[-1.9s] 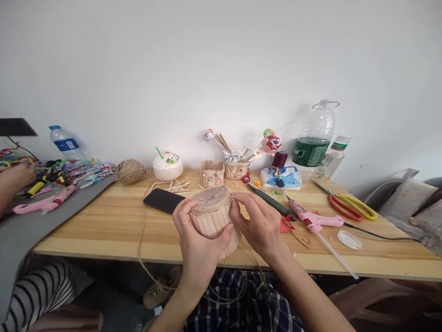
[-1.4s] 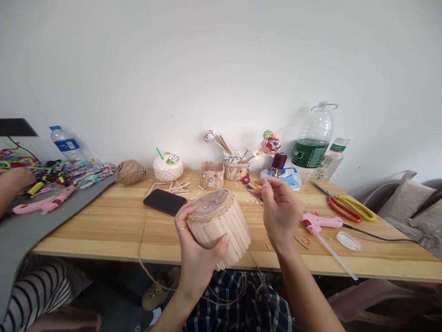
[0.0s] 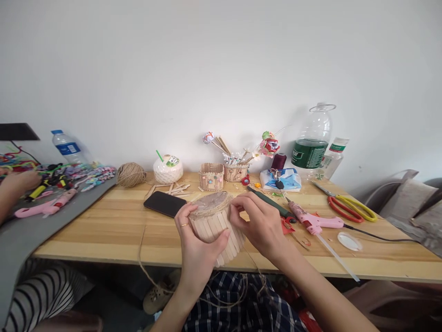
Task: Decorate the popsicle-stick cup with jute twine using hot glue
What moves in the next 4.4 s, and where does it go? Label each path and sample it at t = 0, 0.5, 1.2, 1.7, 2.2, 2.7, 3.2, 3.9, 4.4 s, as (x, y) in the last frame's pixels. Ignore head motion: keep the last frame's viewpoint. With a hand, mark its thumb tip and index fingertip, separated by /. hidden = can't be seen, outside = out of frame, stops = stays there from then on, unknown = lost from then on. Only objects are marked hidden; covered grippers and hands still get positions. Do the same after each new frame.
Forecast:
popsicle-stick cup: (216, 226) (220, 230) (227, 233) (231, 238) (231, 241) (229, 237) (227, 236) stops
left hand: (224, 228)/(197, 207) (223, 229)/(200, 205) (225, 233)/(203, 210) (225, 237)/(206, 209) (226, 231)/(208, 209) (225, 227)/(205, 209) (224, 227)/(203, 209) (224, 230)/(202, 208) (223, 231)/(200, 210)
right hand: (240, 204)/(232, 210) (242, 212)/(232, 207) (261, 187)/(258, 197) (262, 212)/(253, 211) (250, 214)/(239, 212) (246, 209)/(235, 205) (243, 210)/(238, 208) (246, 211)/(237, 207) (245, 200)/(238, 205)

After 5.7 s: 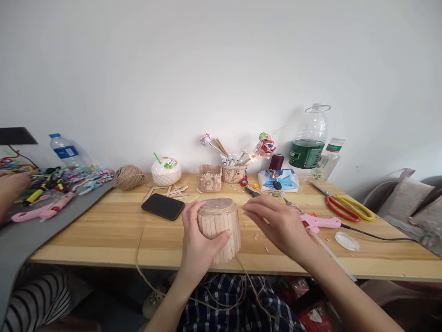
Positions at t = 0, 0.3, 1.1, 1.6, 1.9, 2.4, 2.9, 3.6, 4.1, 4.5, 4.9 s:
left hand: (224, 228)/(207, 203) (228, 226)/(208, 200) (224, 223)/(205, 199) (234, 223)/(203, 190) (236, 224)/(213, 195) (237, 225)/(214, 199) (236, 222)/(216, 198) (237, 221)/(215, 198) (234, 227)/(217, 200) (234, 230)/(217, 201) (235, 226)/(215, 202)
right hand: (249, 211)/(243, 211) (232, 217)/(226, 215) (230, 206)/(223, 210) (236, 207)/(228, 201) (232, 207)/(226, 206) (228, 208)/(220, 205) (234, 210)/(225, 209) (235, 201)/(228, 199) (238, 203)/(230, 204) (231, 212)/(226, 203) (234, 208)/(227, 211)

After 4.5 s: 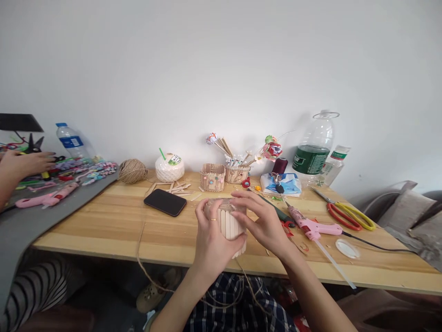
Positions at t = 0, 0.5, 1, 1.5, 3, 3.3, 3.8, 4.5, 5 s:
popsicle-stick cup: (228, 224) (226, 223) (229, 224) (222, 214) (221, 208) stops
left hand: (237, 230)/(223, 200) (239, 226)/(221, 201) (238, 235)/(218, 207) (224, 232)/(215, 208) (230, 222)/(229, 208) (230, 221)/(229, 208) (230, 221)/(228, 208) (231, 223)/(227, 208) (222, 218)/(220, 207)
right hand: (237, 212)/(232, 202) (239, 208)/(232, 211) (258, 195)/(250, 195) (255, 238)/(254, 244) (237, 216)/(228, 206) (235, 218)/(228, 206) (240, 215)/(229, 206) (240, 213)/(236, 207) (219, 231)/(236, 192)

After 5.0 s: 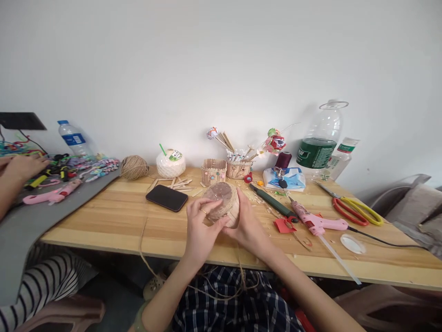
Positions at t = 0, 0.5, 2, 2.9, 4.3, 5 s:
popsicle-stick cup: (222, 205) (228, 214) (223, 212) stops
left hand: (223, 213)/(221, 202) (217, 219)/(225, 213) (206, 217)/(218, 211) (211, 215)/(214, 213) (213, 207)/(215, 198) (206, 213)/(215, 205)
right hand: (221, 227)/(237, 187) (233, 233)/(226, 194) (228, 231)/(218, 193) (227, 230)/(219, 193) (224, 225)/(225, 190) (222, 226)/(228, 192)

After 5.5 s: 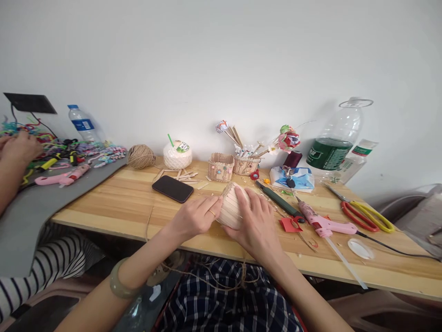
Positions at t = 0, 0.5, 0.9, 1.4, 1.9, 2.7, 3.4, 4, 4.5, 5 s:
popsicle-stick cup: (231, 207) (235, 207) (235, 206) (227, 199) (225, 197) (228, 212) (232, 216) (231, 214) (235, 218) (240, 221)
left hand: (218, 207)/(225, 203) (223, 202)/(229, 202) (214, 190)/(218, 184) (227, 233)/(206, 180) (223, 233)/(205, 180) (210, 189)/(218, 193) (210, 191)/(227, 199) (209, 189)/(235, 200) (221, 194)/(216, 182) (231, 198)/(243, 192)
right hand: (229, 222)/(236, 189) (231, 223)/(241, 190) (229, 221)/(252, 187) (246, 210)/(245, 184) (246, 210)/(239, 185) (252, 198)/(243, 191) (259, 191)/(266, 212) (248, 222)/(241, 209) (246, 199)/(238, 193) (247, 191)/(240, 200)

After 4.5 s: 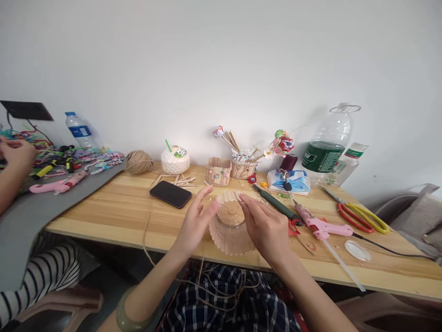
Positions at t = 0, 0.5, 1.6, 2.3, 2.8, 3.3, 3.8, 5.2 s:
popsicle-stick cup: (232, 223) (238, 226) (230, 218) (242, 222) stops
single wooden popsicle stick: hidden hidden (264, 196) (250, 211) (248, 213) (249, 218) (247, 216) (260, 182)
left hand: (218, 199)/(214, 187) (228, 202)/(240, 196) (219, 217)/(236, 205) (244, 214)/(252, 213) (240, 216)/(251, 214) (244, 226)/(250, 226) (248, 230)/(248, 233) (270, 180)/(269, 178)
right hand: (243, 204)/(235, 198) (244, 196)/(237, 204) (275, 185)/(268, 187) (263, 205)/(261, 200) (257, 208)/(253, 209) (260, 217)/(253, 214) (255, 216)/(244, 198) (362, 223)/(345, 217)

